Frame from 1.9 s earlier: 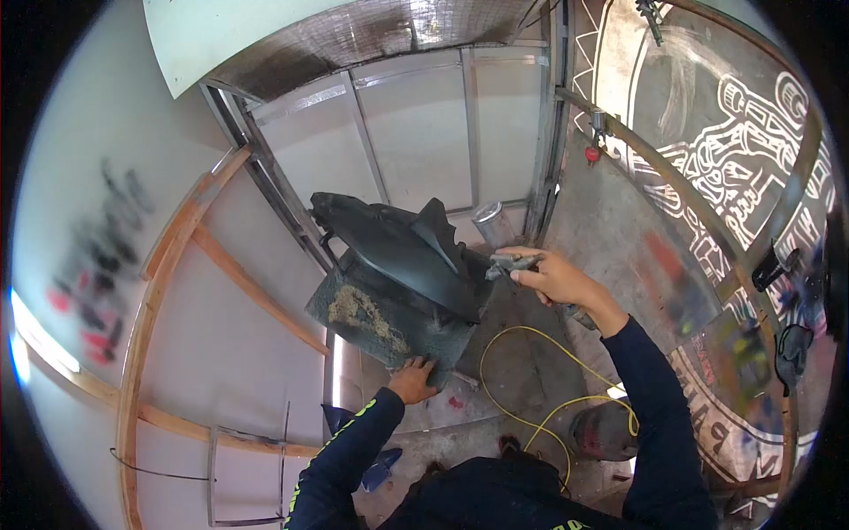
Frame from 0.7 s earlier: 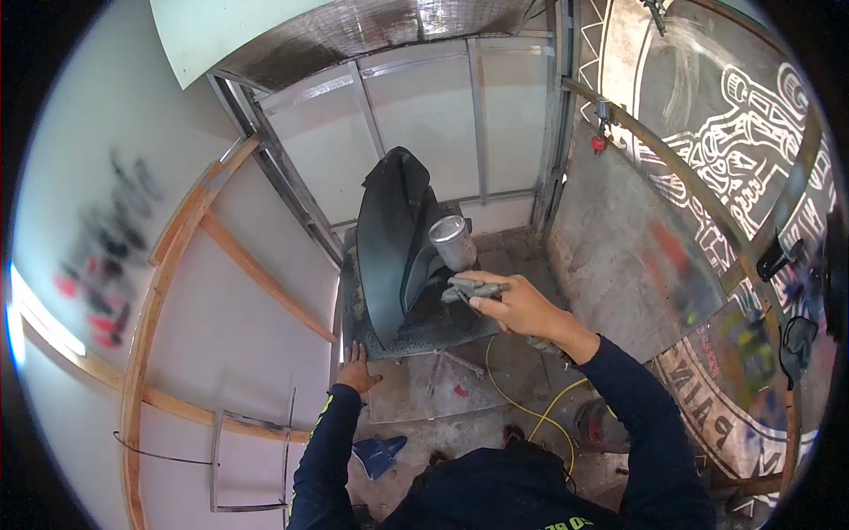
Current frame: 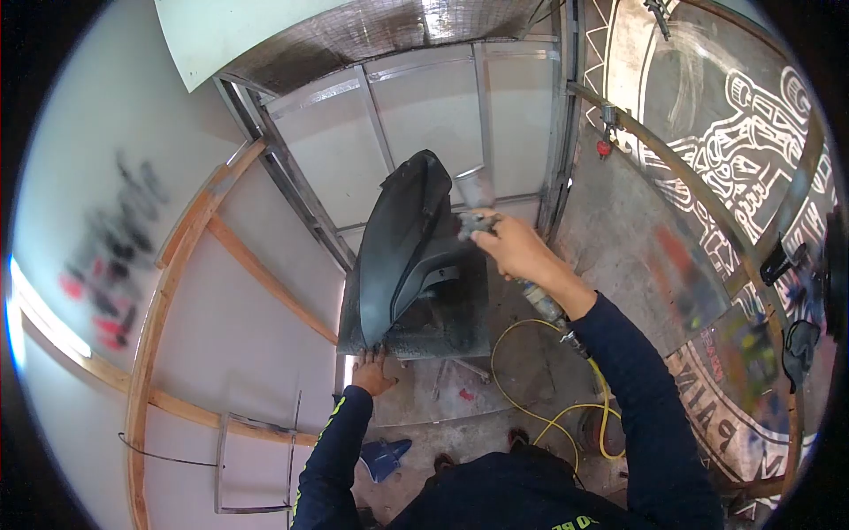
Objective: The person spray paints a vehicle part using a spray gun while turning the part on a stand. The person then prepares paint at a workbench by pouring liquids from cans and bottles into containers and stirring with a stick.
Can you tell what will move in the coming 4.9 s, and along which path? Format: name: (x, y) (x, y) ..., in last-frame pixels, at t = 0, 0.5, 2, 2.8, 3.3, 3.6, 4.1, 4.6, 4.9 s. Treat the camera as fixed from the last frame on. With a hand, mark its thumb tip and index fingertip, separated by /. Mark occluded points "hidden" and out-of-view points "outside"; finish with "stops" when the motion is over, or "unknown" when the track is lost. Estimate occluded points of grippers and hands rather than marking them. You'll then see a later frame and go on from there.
metal spray gun with paint cup: (479, 223) (498, 225) (431, 235) (497, 251) (392, 298) (394, 296) (480, 310) (344, 321) (388, 263)
swivel stand with square top: (427, 315) (424, 317) (418, 314) (423, 313) (406, 323) stops
yellow air hose: (577, 405) (575, 414) (557, 413) (557, 426) (507, 443) (508, 450) (528, 451) (506, 448) (525, 436)
left hand: (397, 379)/(380, 342) (387, 374)/(370, 337) (392, 384)/(372, 350) (389, 383)/(369, 349) (402, 391)/(392, 365) (422, 394)/(416, 373) (445, 392)/(442, 364) (427, 383)/(422, 349) unknown
right hand: (480, 232)/(475, 215) (490, 221)/(501, 235) (434, 245)/(427, 226) (491, 262)/(489, 241) (389, 313)/(382, 288) (389, 306)/(386, 280) (475, 322)/(473, 295) (343, 331)/(332, 306) (384, 273)/(380, 257)

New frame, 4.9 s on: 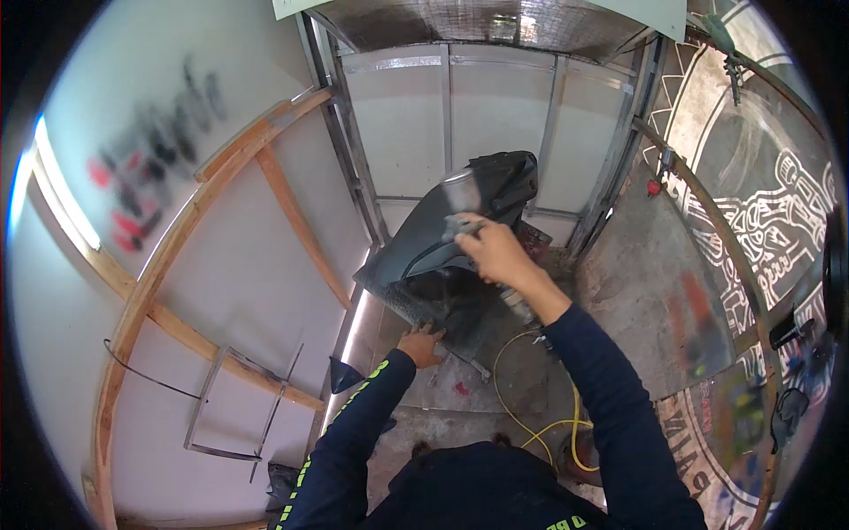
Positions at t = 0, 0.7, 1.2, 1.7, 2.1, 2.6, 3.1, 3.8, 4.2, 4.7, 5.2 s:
metal spray gun with paint cup: (464, 227) (483, 217) (406, 299) (468, 227) (390, 293) (493, 197) (484, 227) (572, 188) (593, 181) (584, 184) (593, 213)
dark plastic vehicle fairing: (454, 216) (442, 222) (456, 215) (440, 225) (454, 220) (447, 223) (445, 222) (459, 219) stops
swivel stand with square top: (448, 297) (455, 301) (476, 290) (450, 300) (471, 290) (447, 301) (445, 300) (455, 300) stops
yellow air hose: (554, 424) (562, 422) (532, 439) (530, 446) (498, 449) (519, 436) (548, 410) (597, 387) (592, 398) (602, 384) (603, 402)
right hand: (460, 234)/(456, 219) (484, 230)/(479, 216) (409, 314)/(399, 286) (465, 239)/(463, 214) (394, 307)/(387, 284) (484, 200)/(489, 179) (483, 237)/(477, 214) (571, 192)/(568, 175) (585, 183)/(589, 168) (585, 186)/(581, 174) (595, 224)/(595, 207)

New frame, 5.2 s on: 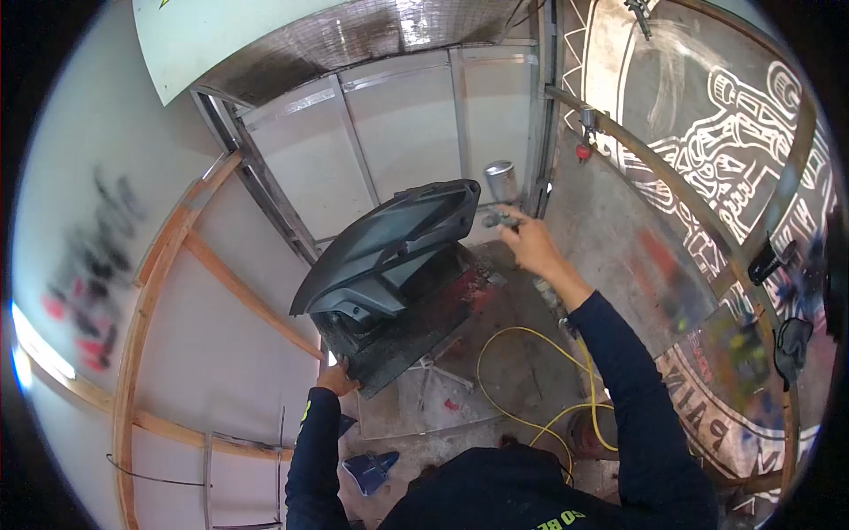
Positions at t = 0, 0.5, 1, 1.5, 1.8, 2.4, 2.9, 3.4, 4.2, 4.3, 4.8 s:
metal spray gun with paint cup: (501, 216) (504, 273) (486, 323) (556, 397) (636, 442) (706, 457) (724, 460) (760, 466) (778, 459) (777, 453) (784, 443)
dark plastic vehicle fairing: (385, 252) (387, 249) (387, 252) (394, 234) stops
swivel stand with square top: (401, 331) (398, 326) (408, 324) (410, 287) stops
yellow air hose: (564, 411) (547, 428) (523, 455) (537, 505) outside outside outside outside outside outside (666, 526)
left hand: (361, 383)/(344, 355) (358, 384)/(345, 356) (381, 380)/(373, 362) (571, 358)/(590, 314) (662, 397)/(688, 364) (736, 419)/(753, 391) (753, 422)/(766, 399) unknown
right hand: (506, 227)/(503, 208) (499, 284)/(501, 254) (478, 335)/(488, 295) (543, 408)/(558, 367) (617, 452)/(641, 411) (684, 466)/(712, 430) (702, 470)/(729, 432) (733, 466)/(770, 440) unknown

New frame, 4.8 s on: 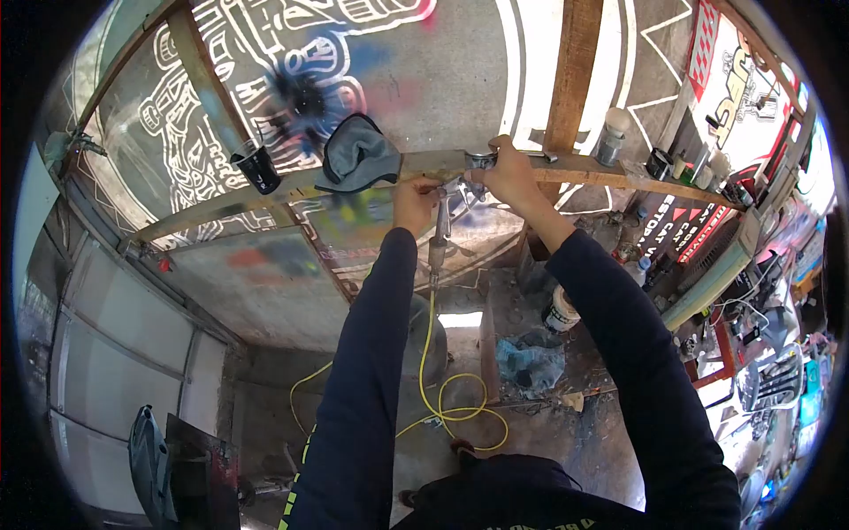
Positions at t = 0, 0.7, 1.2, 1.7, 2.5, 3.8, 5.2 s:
metal spray gun with paint cup: (454, 196) (470, 191) (464, 190) (463, 194) (451, 200) (472, 189) (472, 189)
yellow air hose: (438, 411) (437, 405) (440, 399) (443, 403) (441, 414) (460, 413) (460, 413)
plastic mixing cup with black paint: (257, 170) (257, 170) (257, 170) (257, 170) (257, 170) (423, 216) (604, 353)
thin stirring stick: (252, 143) (252, 143) (252, 143) (252, 143) hidden hidden (625, 345)
left hand: (441, 189)/(441, 181) (442, 184)/(442, 175) (439, 184)/(441, 174) (449, 183)/(447, 176) (430, 206)/(416, 172) (443, 198)/(421, 178) (608, 370)/(597, 331)
right hand: (467, 173)/(494, 142) (479, 177)/(508, 158) (472, 179)/(507, 153) (475, 179)/(503, 152) (474, 181)/(497, 149) (487, 258)/(504, 197) (627, 347)/(622, 334)

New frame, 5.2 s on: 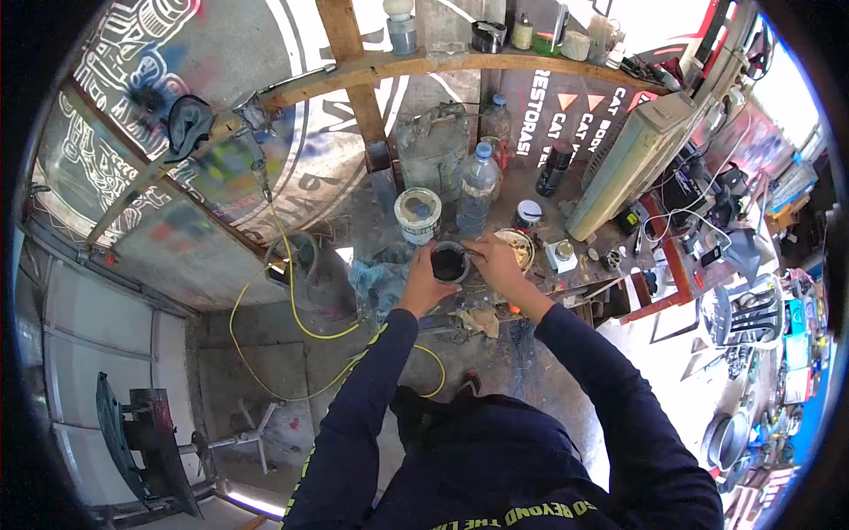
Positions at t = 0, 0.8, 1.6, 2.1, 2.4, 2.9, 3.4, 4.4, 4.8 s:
round paint can lid with tape: (512, 246) (512, 246) (512, 246) (512, 247) (508, 247) (515, 244) (501, 243) (505, 245) (549, 225)
left hand: (458, 284)/(434, 238) (463, 288)/(437, 245) (456, 288)/(428, 242) (456, 287)/(433, 244) (461, 280)/(454, 241) (437, 278)/(427, 242) (452, 289)/(430, 243) (512, 283)/(489, 243) (513, 286)/(491, 243)
right hand: (472, 254)/(464, 239) (461, 264)/(458, 257) (469, 257)/(471, 242) (479, 250)/(479, 242) (508, 258)/(512, 253) (489, 254)/(492, 254) (494, 253)/(491, 225) (513, 266)/(511, 224) (543, 242)/(543, 208)

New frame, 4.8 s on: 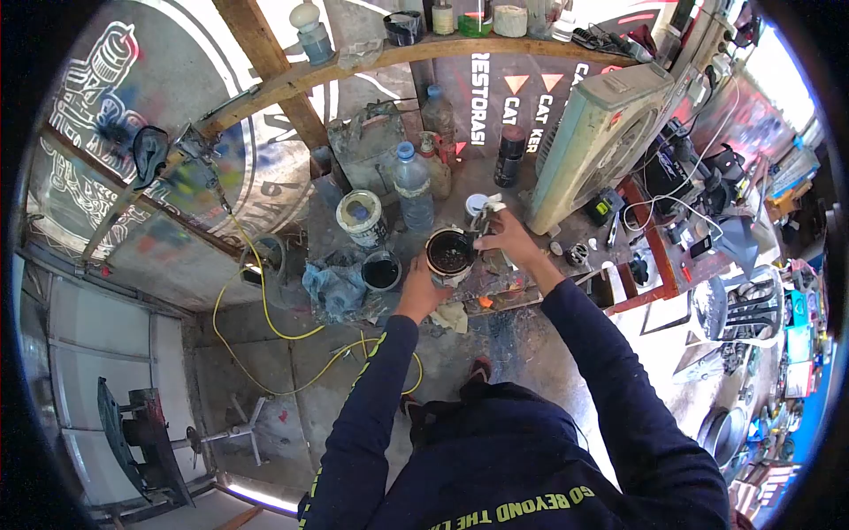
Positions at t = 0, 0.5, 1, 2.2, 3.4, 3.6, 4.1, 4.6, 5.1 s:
can of black paint: (450, 254) (449, 253) (449, 255) (449, 253) (359, 323) (323, 311) (319, 278) (328, 267) (334, 264)
round paint can lid with tape: (486, 223) (489, 228) (479, 205) stops
left hand: (450, 289)/(426, 245) (450, 290)/(425, 244) (449, 295)/(424, 249) (461, 277)/(420, 247) (389, 339)/(345, 306) (350, 326)/(300, 289) (334, 300)/(300, 252) (341, 291)/(312, 240) (339, 287)/(327, 233)
right hand: (476, 243)/(481, 205) (508, 202)/(485, 203) (488, 185)/(485, 186) (478, 246)/(469, 229) (398, 263)/(401, 242) (386, 257)/(391, 244) (391, 247)/(395, 240) (403, 244)/(408, 237) (405, 239)/(409, 233)

